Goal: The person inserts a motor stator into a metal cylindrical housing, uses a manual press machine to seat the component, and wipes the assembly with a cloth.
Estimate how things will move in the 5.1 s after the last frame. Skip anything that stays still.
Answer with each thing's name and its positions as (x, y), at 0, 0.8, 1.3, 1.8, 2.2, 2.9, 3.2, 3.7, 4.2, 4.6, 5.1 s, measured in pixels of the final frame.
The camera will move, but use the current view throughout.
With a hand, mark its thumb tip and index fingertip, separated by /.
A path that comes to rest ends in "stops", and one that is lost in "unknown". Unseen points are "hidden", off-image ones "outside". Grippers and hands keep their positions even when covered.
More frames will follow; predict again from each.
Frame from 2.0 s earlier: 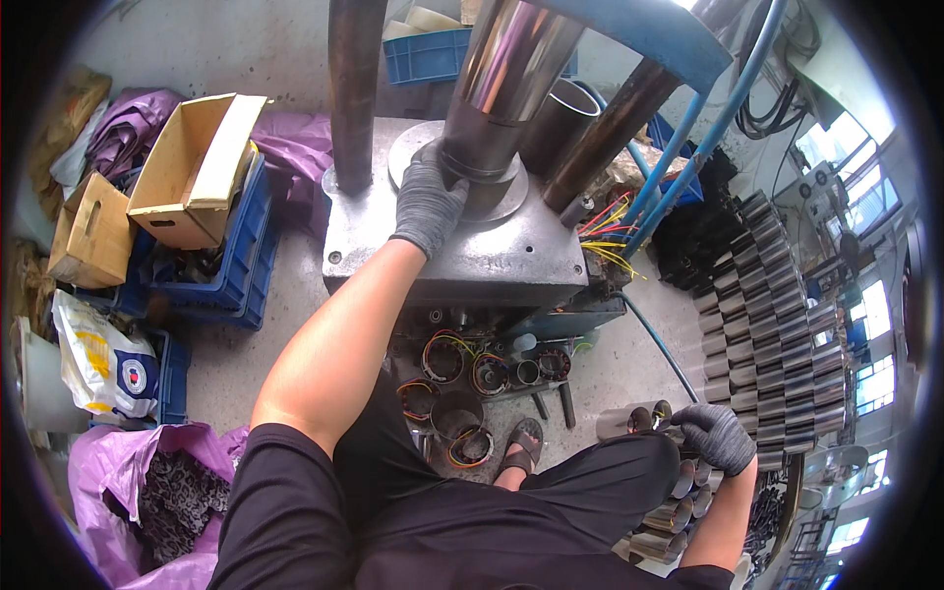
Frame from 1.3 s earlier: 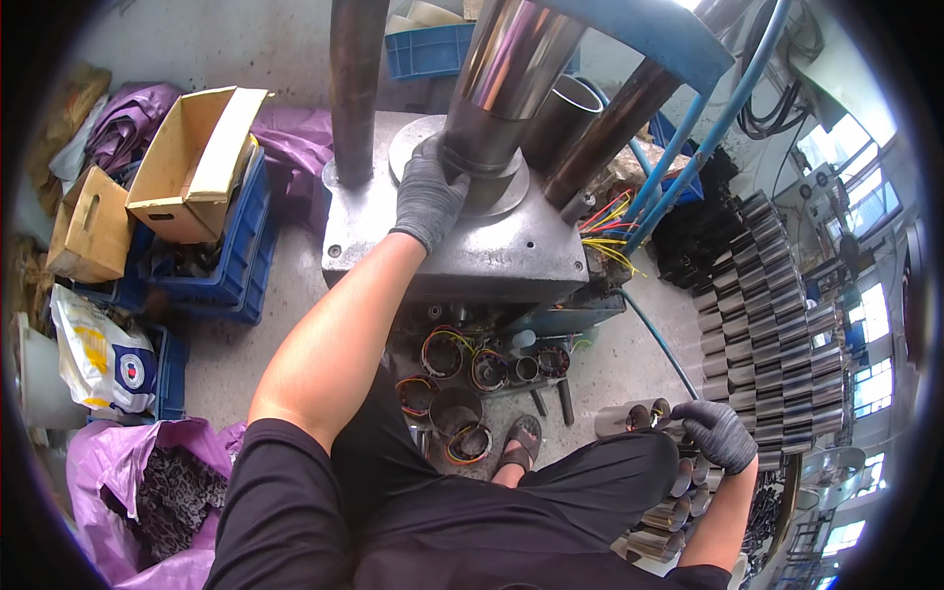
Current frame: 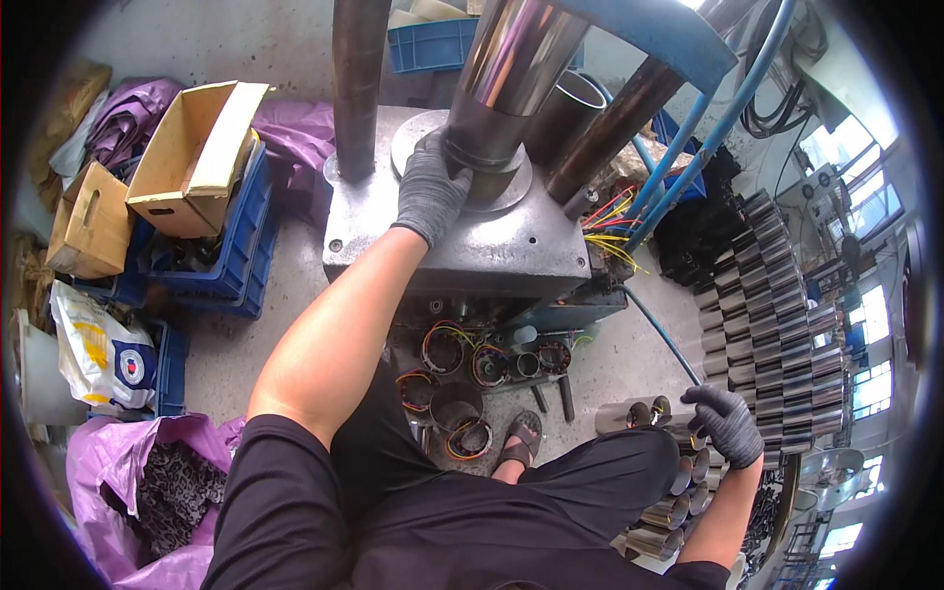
shiny steel cylindrical housing: (518, 50) (518, 50) (518, 50) (518, 50) (518, 50) (518, 50) (519, 50) (573, 105) (560, 301) (556, 301) (546, 307)
dark steel sleeve fixture: (484, 133) (484, 133) (484, 133) (484, 133) (484, 133) (484, 133) (474, 142) (509, 140) (523, 207) (515, 214) (524, 220)
blue press lever with ball knob: (664, 336) (710, 277) (706, 272) (707, 271) (707, 274) (692, 343) stops
right hand: (697, 415)/(687, 403) (777, 223)/(802, 197) (765, 208)/(773, 198) (769, 213)/(770, 214) (771, 221)/(773, 220) (661, 225)/(670, 181) (493, 16)/outside (572, 153)/(564, 129) (548, 344)/(557, 317) (548, 326)/(542, 322) (549, 313)/(535, 314)

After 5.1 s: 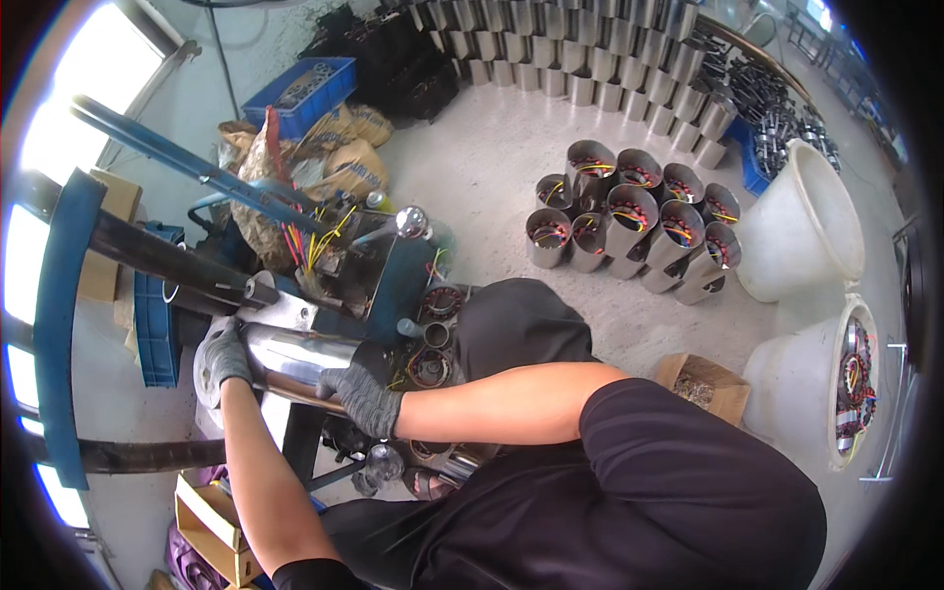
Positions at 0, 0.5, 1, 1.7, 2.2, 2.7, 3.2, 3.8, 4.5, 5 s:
shiny steel cylindrical housing: (327, 372) (341, 371) (360, 379) (408, 399) (528, 194) (604, 215) hidden hidden hidden hidden
dark steel sleeve fixture: (268, 354) (273, 345) (282, 346) (302, 337) (291, 344) (293, 345) (309, 337) (298, 328) (196, 321) (190, 338)
left hand: (234, 315)/(227, 336) (235, 312)/(231, 325) (229, 312)/(234, 332) (223, 318)/(224, 327) (217, 330)/(218, 345) (227, 319)/(228, 333) (232, 344)/(230, 338) (271, 362)/(279, 353) (202, 366)/(216, 331) (201, 369)/(212, 352)
right hand: (319, 389)/(320, 397) (353, 385)/(346, 390) (379, 412)/(366, 402) (426, 381)/(408, 381) (505, 207)/(503, 207) (588, 217)/(595, 214) (491, 244)/(491, 223) (294, 354)/(295, 337) (216, 381)/(206, 370) (184, 348)/(180, 342)

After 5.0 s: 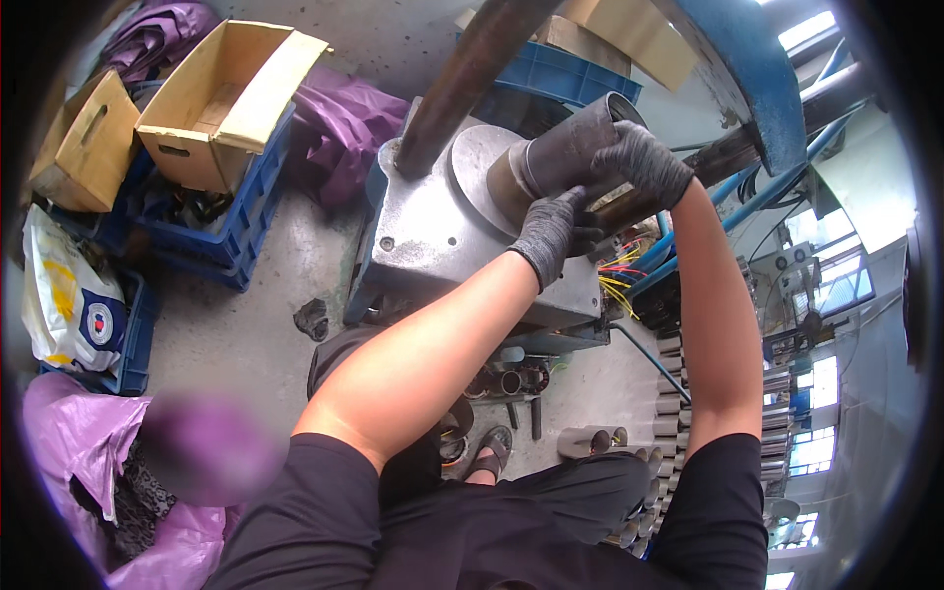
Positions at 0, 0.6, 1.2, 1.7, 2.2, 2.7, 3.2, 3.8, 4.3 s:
dark steel sleeve fixture: (575, 150) (595, 170) hidden hidden (582, 166) stops
motor stator with colored wires: (478, 380) (478, 380) (476, 384) (497, 380) (526, 374) (601, 342) (609, 351) (641, 345) (634, 340)
left hand: (580, 186)/(591, 203) (578, 205)/(571, 206) (613, 255)/(586, 264) (610, 289)/(588, 291) (591, 283)/(569, 277) (576, 318)/(567, 301) (586, 335)/(598, 330) (574, 365)/(587, 332) (599, 360)/(602, 317)
right hand: (598, 163)/(594, 153) (593, 247)/(594, 225) (480, 402)/(473, 380) (459, 397)/(458, 372) (529, 363)/(524, 349) (642, 326)/(626, 317) (638, 331)/(620, 323) (674, 344)/(663, 341) (660, 340)/(652, 332)

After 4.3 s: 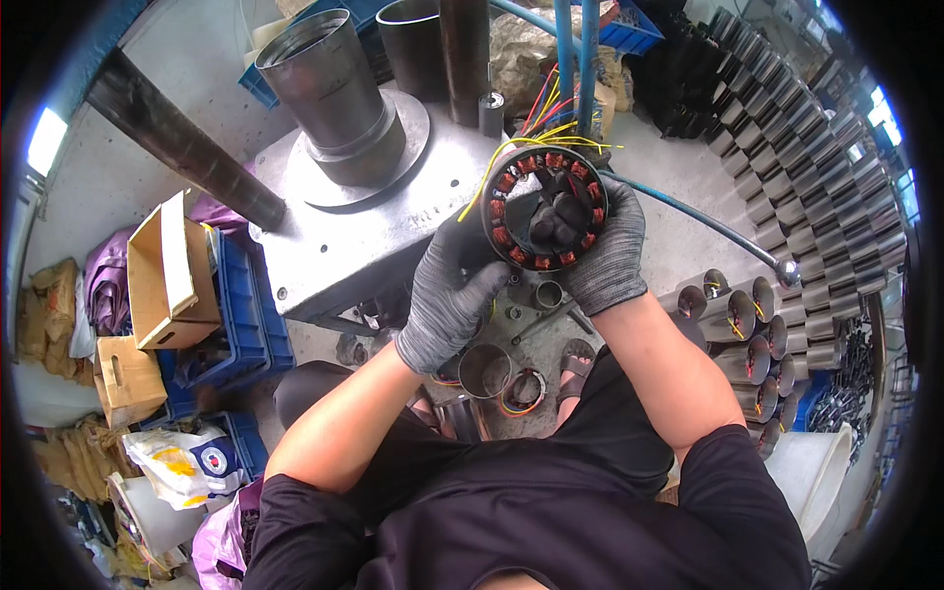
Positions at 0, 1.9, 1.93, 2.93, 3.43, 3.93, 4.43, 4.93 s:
motor stator with colored wires: (544, 208) (489, 217) (489, 216) (463, 220) (394, 211) (400, 214) (415, 228) (430, 239)
thin metal rod: hidden hidden hidden hidden hidden hidden (555, 194) (568, 232)
left hand: (508, 266)/(485, 209) (429, 226)/(437, 209) (428, 226)/(436, 209) (444, 231)/(422, 209) (390, 207)/(366, 175) (407, 218)/(398, 166) (414, 238)/(410, 207) (420, 256)/(427, 221)
right hand: (603, 175)/(573, 176) (560, 162)/(511, 157) (561, 161)/(512, 155) (557, 167)/(522, 161) (544, 143)/(540, 134) (502, 69)/(510, 76) (563, 207)/(550, 184) (552, 235)/(542, 219)

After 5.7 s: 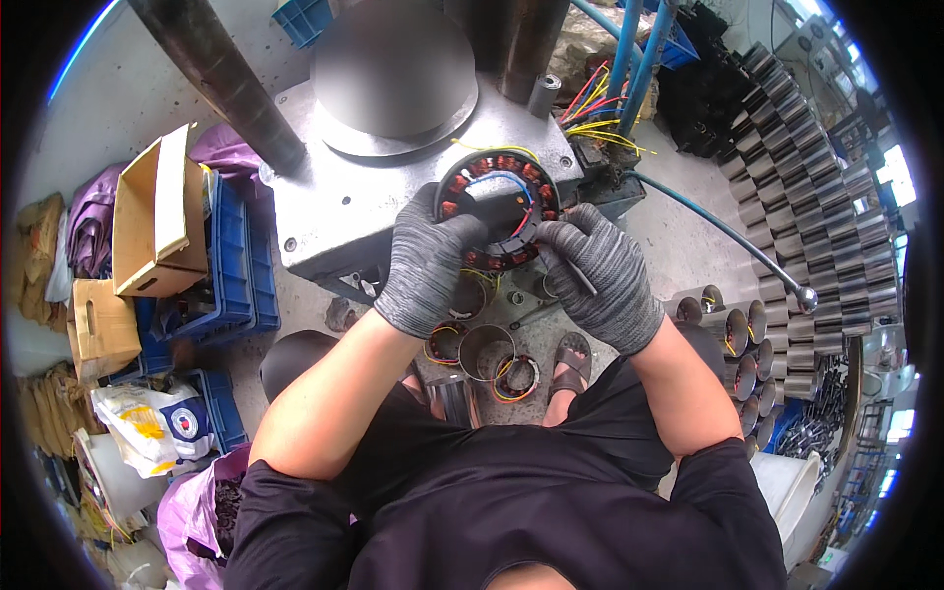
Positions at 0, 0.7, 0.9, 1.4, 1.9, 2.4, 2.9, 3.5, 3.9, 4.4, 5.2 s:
motor stator with colored wires: (497, 209) (487, 205) (490, 207) (502, 231) (503, 242) (504, 244) (505, 241) (501, 239) (502, 224) (502, 220) (532, 244)
thin metal rod: (568, 263) (625, 228) (629, 220) (626, 190) (612, 209) (597, 230) (628, 214) (566, 260) (625, 81) hidden hidden
left hand: (474, 231)/(475, 185) (470, 217)/(470, 194) (474, 222)/(472, 197) (480, 229)/(480, 209) (480, 245)/(481, 219) (485, 246)/(482, 220) (482, 251)/(484, 215) (480, 248)/(482, 214) (480, 240)/(476, 204) (492, 231)/(477, 198) (506, 244)/(529, 218)
right hand: (549, 248)/(549, 231) (605, 228)/(598, 210) (605, 222)/(601, 206) (618, 184)/(603, 171) (578, 217)/(573, 205) (559, 231)/(558, 216) (578, 219)/(572, 210) (547, 233)/(544, 215) (597, 76)/(590, 77) (568, 84)/(578, 78) (536, 278)/(571, 198)

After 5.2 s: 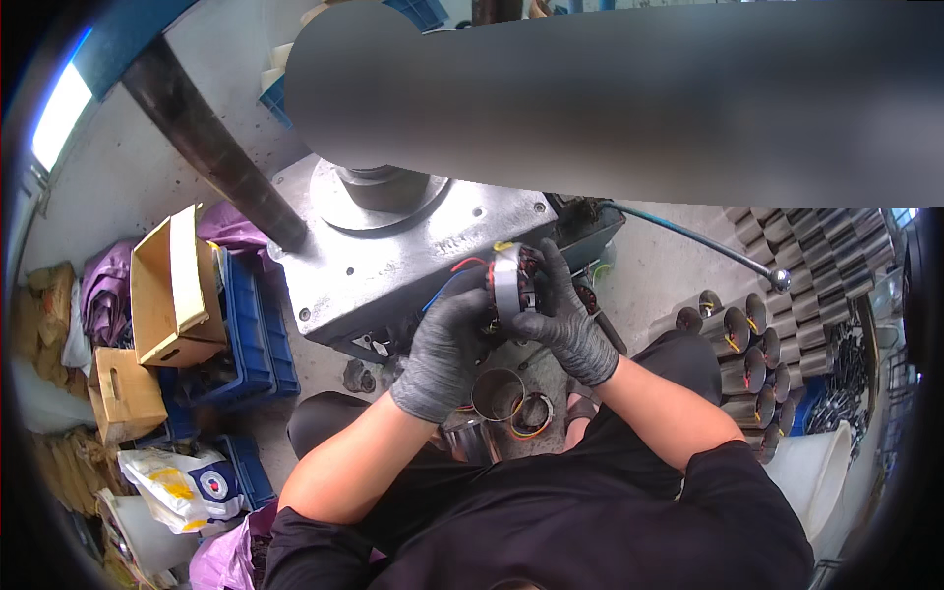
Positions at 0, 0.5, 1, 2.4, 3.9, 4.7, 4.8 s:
motor stator with colored wires: (510, 289) (536, 256) (531, 271) (565, 264) (473, 244) (532, 276) (513, 268)
left hand: (483, 294)/(504, 267) (501, 305)/(498, 303) (481, 281)/(480, 260) (529, 325)/(518, 262) (499, 302)/(480, 259) (526, 340)/(515, 277) (512, 325)/(512, 276)
right hand: (519, 318)/(543, 241) (579, 248)/(534, 228) (578, 255)/(526, 238) (613, 276)/(573, 264) (535, 283)/(528, 237) (541, 268)/(524, 234) (530, 283)/(520, 239)

